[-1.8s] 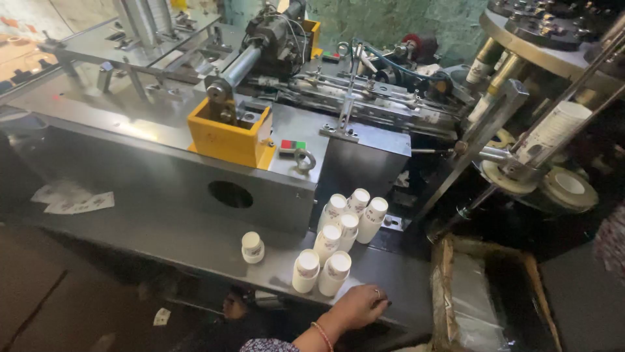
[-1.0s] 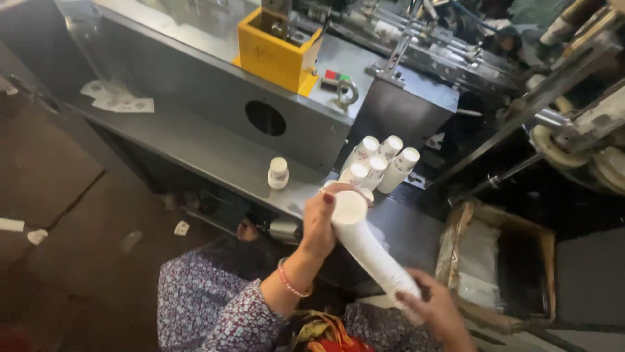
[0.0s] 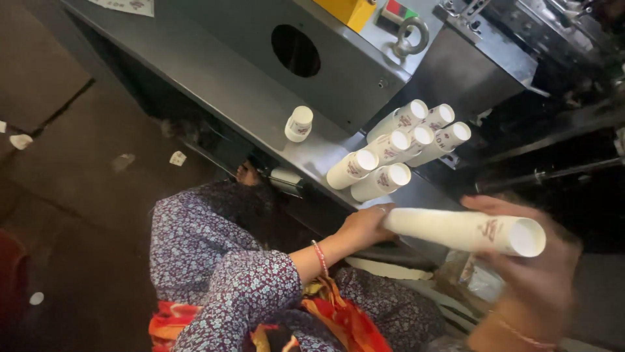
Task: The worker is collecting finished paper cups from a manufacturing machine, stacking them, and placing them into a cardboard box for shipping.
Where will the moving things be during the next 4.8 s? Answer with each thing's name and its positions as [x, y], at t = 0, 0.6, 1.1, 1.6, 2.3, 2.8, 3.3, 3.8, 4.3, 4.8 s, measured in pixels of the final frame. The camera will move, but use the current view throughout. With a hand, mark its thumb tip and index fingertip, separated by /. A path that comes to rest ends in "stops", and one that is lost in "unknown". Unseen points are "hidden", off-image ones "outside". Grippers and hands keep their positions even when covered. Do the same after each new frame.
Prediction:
long stack of white paper cups: [461, 231] [453, 204] [461, 206] [513, 227] [399, 224] [400, 202] [408, 197] [436, 194] [360, 233] [307, 117]
short stack of white paper cups: [352, 168] [352, 168] [352, 168] [352, 168] [352, 168] [371, 180] [374, 173] stops
left hand: [398, 236]/[399, 210] [376, 210]/[369, 210] [395, 215]/[386, 218] [395, 213]/[382, 221] [349, 204]/[337, 196] [353, 196]/[356, 172] [382, 208]/[372, 215] [390, 206]/[382, 223] [365, 248]/[366, 223] [319, 131]/[309, 116]
right hand: [471, 245]/[489, 212] [418, 214]/[434, 187] [416, 217]/[439, 191] [437, 212]/[455, 198] [373, 232]/[380, 211] [376, 216]/[384, 199] [400, 216]/[421, 191] [421, 202]/[446, 183] [364, 259]/[370, 229] [367, 261]/[369, 245]

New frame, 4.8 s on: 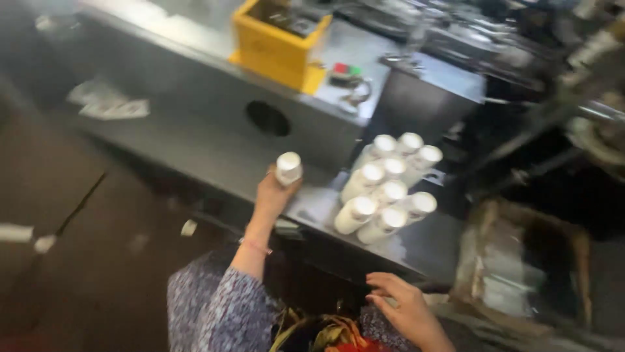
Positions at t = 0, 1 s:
left hand: [301, 180]/[289, 168] [242, 189]/[234, 187]
right hand: [373, 296]/[372, 278] [395, 327]/[394, 317]

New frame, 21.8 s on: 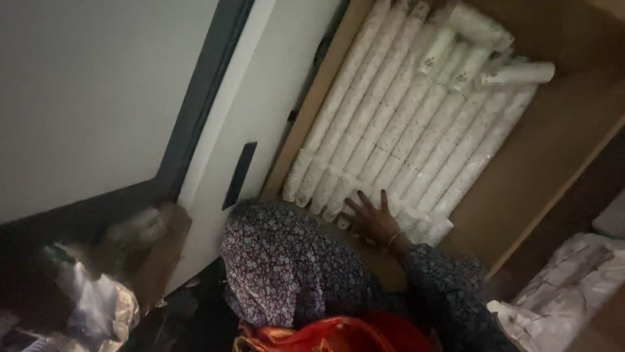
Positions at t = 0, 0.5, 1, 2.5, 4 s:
right hand: [352, 234]/[340, 209] [370, 267]/[360, 247] [367, 250]/[363, 232] outside outside

